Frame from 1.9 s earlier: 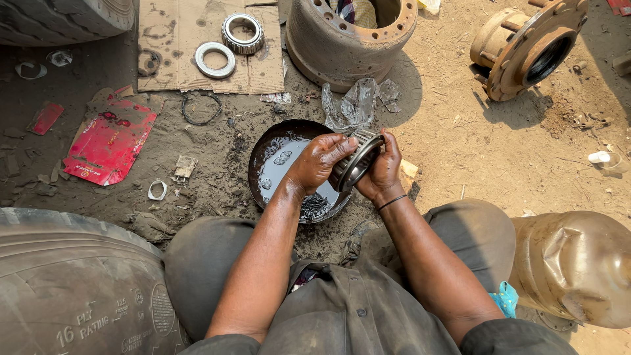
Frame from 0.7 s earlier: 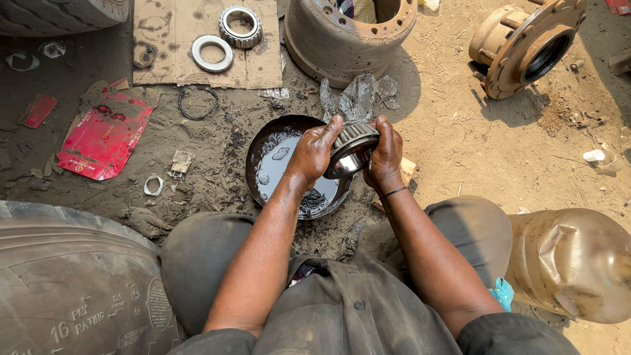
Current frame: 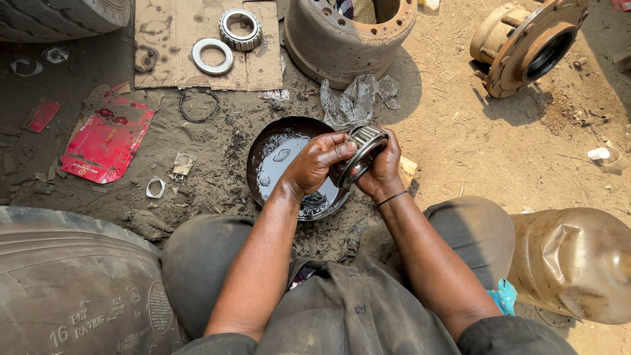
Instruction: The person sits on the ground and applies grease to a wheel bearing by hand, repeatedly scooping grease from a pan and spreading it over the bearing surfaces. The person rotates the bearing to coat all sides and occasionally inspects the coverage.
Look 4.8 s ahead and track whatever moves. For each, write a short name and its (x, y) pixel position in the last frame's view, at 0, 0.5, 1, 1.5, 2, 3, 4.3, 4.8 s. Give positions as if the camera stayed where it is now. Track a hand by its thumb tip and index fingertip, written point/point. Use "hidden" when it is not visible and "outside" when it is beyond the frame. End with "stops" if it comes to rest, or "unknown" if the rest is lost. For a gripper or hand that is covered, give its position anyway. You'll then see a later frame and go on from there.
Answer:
large steel tapered roller bearing: (360, 156) (359, 152) (355, 155) (360, 148) (364, 145) (369, 147) (363, 149) (372, 149)
left hand: (352, 143)/(362, 144) (350, 136)/(365, 135) (345, 127)/(356, 151) (350, 134)/(363, 146) (347, 129)/(364, 141) (350, 151)/(367, 144) (366, 145)/(370, 149) (370, 169)/(377, 146)
right hand: (384, 124)/(362, 130) (382, 122)/(358, 126) (383, 122)/(361, 129) (382, 121)/(359, 125) (379, 121)/(362, 124) (385, 126)/(364, 126) (371, 131)/(349, 136) (376, 135)/(350, 142)

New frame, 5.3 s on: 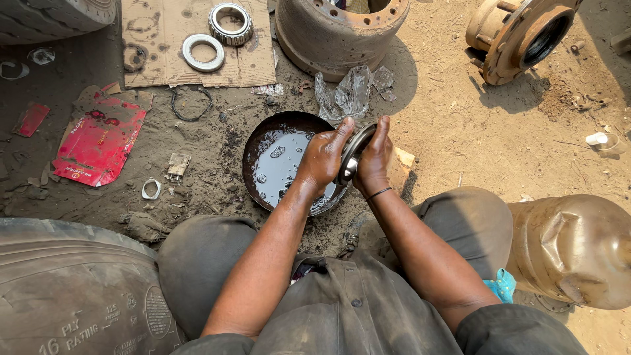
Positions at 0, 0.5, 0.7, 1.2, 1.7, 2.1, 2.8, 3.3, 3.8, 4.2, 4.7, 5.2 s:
large steel tapered roller bearing: (356, 153) (362, 142) (367, 139) (352, 154) (362, 137) (363, 141) (363, 143) (364, 141) (337, 152) (349, 145) (341, 148) (352, 141)
left hand: (347, 122)/(361, 141) (364, 136)/(362, 139) (372, 152)/(371, 136) (346, 124)/(356, 150) (364, 146)/(366, 136) (365, 143)/(369, 152) (364, 142)/(367, 153) (366, 155)/(368, 147) (328, 124)/(344, 133) (361, 146)/(360, 144) (339, 128)/(350, 141) (352, 133)/(361, 143)
right hand: (389, 120)/(359, 131) (367, 123)/(347, 134) (363, 127)/(348, 134) (384, 119)/(362, 127) (371, 123)/(343, 133) (370, 126)/(350, 135) (371, 127)/(347, 137) (365, 128)/(341, 141) (358, 126)/(337, 139) (352, 133)/(337, 144) (356, 129)/(345, 153) (369, 117)/(345, 128)

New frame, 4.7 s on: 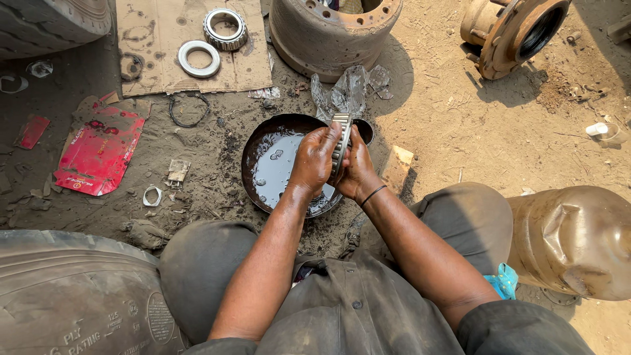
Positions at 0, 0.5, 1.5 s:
large steel tapered roller bearing: (340, 146) (350, 139) (321, 143)
left hand: (337, 126)/(348, 139) (349, 131)/(359, 140) (298, 118)/(311, 151)
right hand: (355, 126)/(344, 151) (367, 115)/(344, 126) (323, 113)/(331, 111)

